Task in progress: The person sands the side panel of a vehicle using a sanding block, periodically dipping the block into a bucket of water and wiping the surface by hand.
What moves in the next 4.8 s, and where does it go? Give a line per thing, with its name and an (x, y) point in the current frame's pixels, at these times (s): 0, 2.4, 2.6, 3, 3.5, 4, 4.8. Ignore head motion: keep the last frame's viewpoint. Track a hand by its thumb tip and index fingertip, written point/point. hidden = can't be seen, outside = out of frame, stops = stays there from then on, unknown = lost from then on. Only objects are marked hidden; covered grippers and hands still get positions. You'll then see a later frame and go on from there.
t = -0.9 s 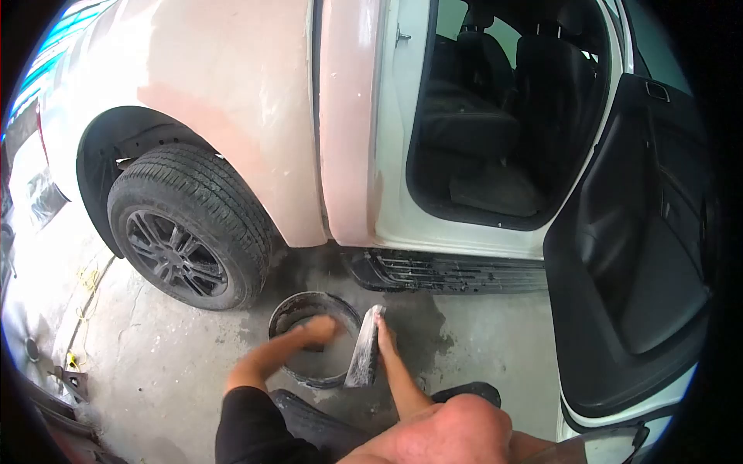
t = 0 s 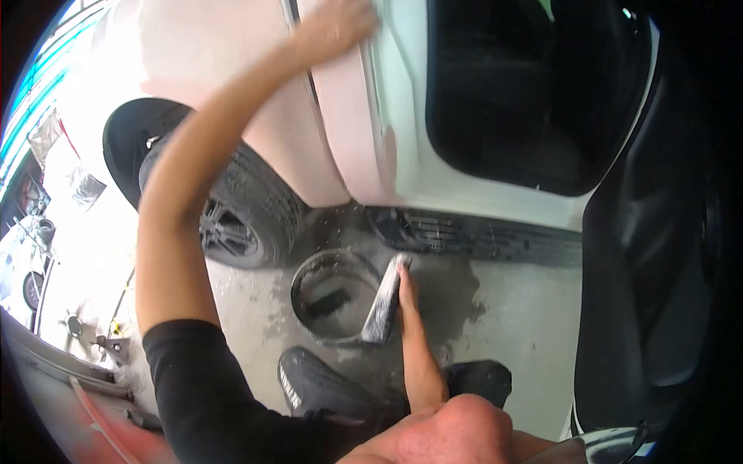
long sanding block wrapped in sandpaper: (384, 302) hidden hidden (379, 193) (375, 180) (363, 158) (364, 155)

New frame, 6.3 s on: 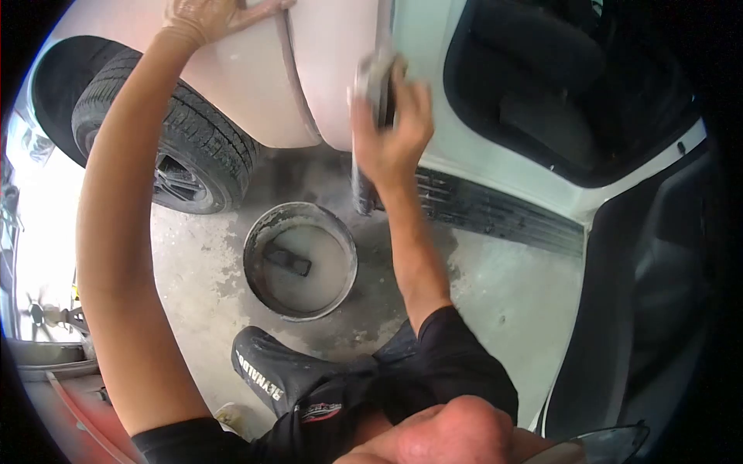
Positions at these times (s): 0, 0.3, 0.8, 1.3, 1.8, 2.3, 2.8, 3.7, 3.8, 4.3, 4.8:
long sanding block wrapped in sandpaper: (371, 122) (372, 136) (369, 138) (367, 81) (378, 125) (372, 71) (373, 113) (365, 118) (370, 145) (371, 133) (371, 85)
right hand: (343, 101)/(393, 64) (340, 137)/(390, 100) (342, 140)/(391, 109) (334, 95)/(394, 58) (341, 109)/(402, 72) (334, 75)/(400, 37) (334, 105)/(399, 65) (339, 140)/(393, 98) (341, 155)/(389, 116) (342, 140)/(393, 101) (336, 98)/(398, 58)

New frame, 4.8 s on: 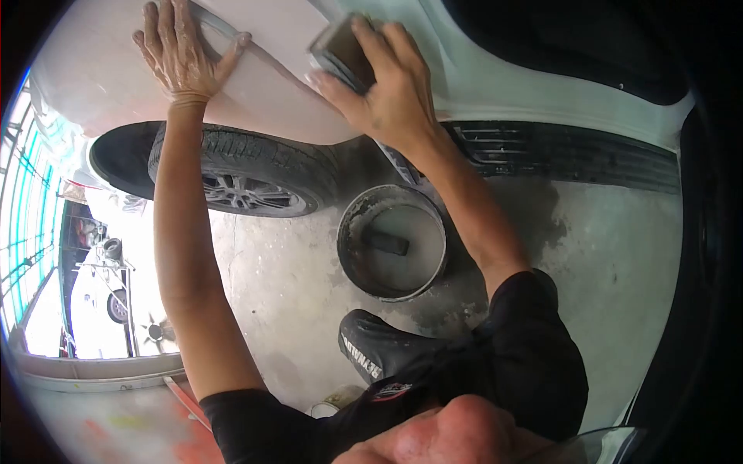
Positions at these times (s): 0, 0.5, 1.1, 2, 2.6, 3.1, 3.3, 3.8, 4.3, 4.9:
long sanding block wrapped in sandpaper: (349, 67) (358, 80) (346, 63) (378, 102) (373, 102) (349, 80) (388, 107) (332, 53) (361, 85) (323, 47)
right hand: (323, 94)/(360, 30) (339, 111)/(373, 51) (313, 87)/(354, 20) (352, 125)/(386, 66) (359, 123)/(388, 65) (341, 115)/(378, 54) (354, 125)/(388, 65) (306, 84)/(349, 18) (327, 96)/(365, 34) (298, 73)/(341, 5)

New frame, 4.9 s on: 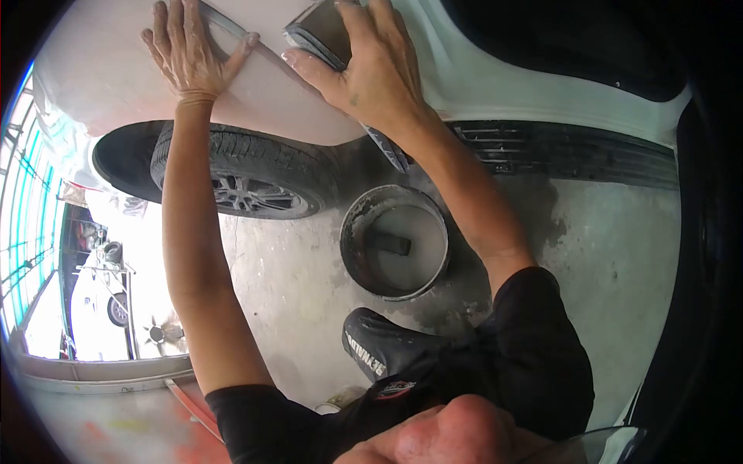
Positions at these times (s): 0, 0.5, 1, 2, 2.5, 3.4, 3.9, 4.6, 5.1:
long sanding block wrapped in sandpaper: (331, 49) (368, 88) (396, 113) (352, 72) (387, 108) (444, 235) (424, 230) (433, 221) (423, 222)
left hand: (260, 35)/outside (262, 36)/outside (250, 28)/outside (252, 30)/outside (249, 27)/outside (341, 125)/(303, 96) (403, 251)/(401, 251) (414, 231)/(409, 231) (323, 48)/(323, 30)
right hand: (306, 74)/(347, 9) (350, 116)/(383, 60) (366, 128)/(397, 74) (324, 93)/(359, 25) (358, 122)/(389, 64) (463, 190)/(444, 193) (439, 186)/(428, 187) (448, 180)/(435, 181) (437, 176)/(419, 181)

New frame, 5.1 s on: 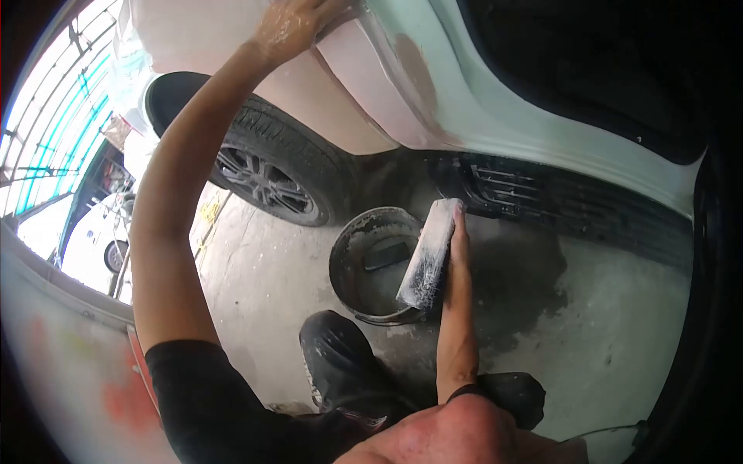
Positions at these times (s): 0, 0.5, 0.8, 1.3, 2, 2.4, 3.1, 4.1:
long sanding block wrapped in sandpaper: (428, 255) (427, 255) (428, 257) (460, 264) (411, 216) (405, 218) (411, 231) (411, 268)
left hand: (353, 15)/outside (365, 82)/(393, 68) (350, 66)/(376, 45) (439, 234)/(459, 211) (408, 219)/(407, 214) (395, 226)/(390, 194) (399, 245)/(404, 188) (405, 266)/(410, 262)
right hand: (458, 207)/(437, 210) (455, 204)/(433, 207) (455, 205)/(432, 211) (500, 218)/(469, 212) (442, 228)/(448, 225) (402, 250)/(417, 209) (401, 246)/(419, 203) (393, 234)/(412, 237)

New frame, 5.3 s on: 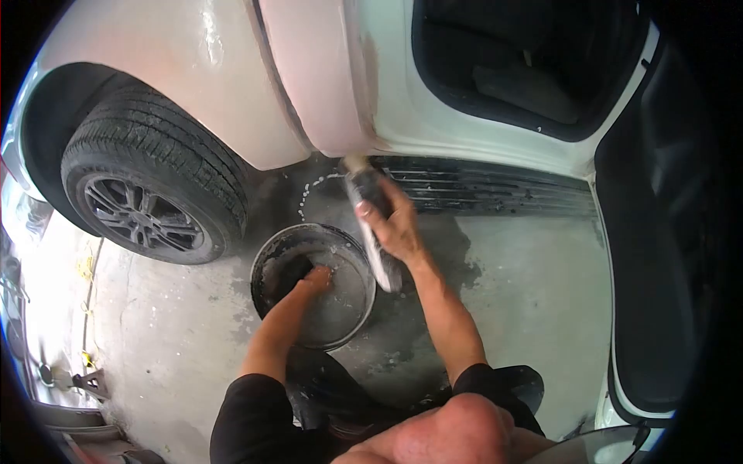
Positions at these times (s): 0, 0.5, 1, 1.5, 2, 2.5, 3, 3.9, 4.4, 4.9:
long sanding block wrapped in sandpaper: (373, 224) (363, 136) (356, 118) (352, 60) (358, 75) (349, 42) (348, 41) (352, 68) (341, 46) (348, 73)
left hand: (330, 284)/(329, 275) (340, 272)/(335, 258) (340, 284)/(335, 273) (335, 285)/(333, 273) (330, 289)/(332, 275) (330, 290)/(330, 278) (329, 287)/(330, 275) stops
right hand: (354, 207)/(359, 177) (337, 130)/(370, 88) (327, 116)/(369, 68) (326, 68)/(372, 29) (326, 66)/(375, 27) (325, 43)/(376, 10) (324, 42)/(371, 6) (320, 59)/(372, 19) (312, 40)/(369, 4) (313, 59)/(367, 14)

